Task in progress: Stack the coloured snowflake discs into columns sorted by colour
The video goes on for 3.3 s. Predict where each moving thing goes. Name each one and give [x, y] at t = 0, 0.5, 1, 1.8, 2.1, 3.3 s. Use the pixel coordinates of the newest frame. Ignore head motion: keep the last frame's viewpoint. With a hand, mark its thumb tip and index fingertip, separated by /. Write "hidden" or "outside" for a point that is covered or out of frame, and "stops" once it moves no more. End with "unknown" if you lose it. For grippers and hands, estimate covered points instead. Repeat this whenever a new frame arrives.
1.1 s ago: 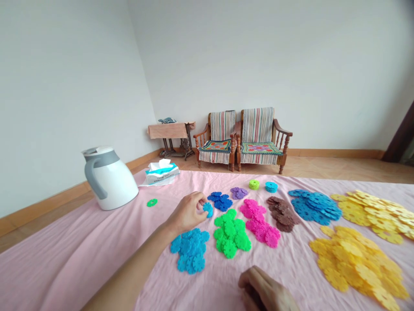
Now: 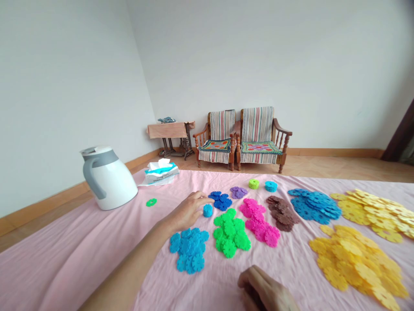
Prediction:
light blue snowflake disc: hidden hidden hidden [216, 215] [217, 212] [220, 204]
left hand: [202, 211]/[216, 204] [202, 213]/[218, 212] [192, 213]/[204, 209] [193, 216]/[201, 210] [199, 216]/[203, 214] [198, 216]/[204, 205]

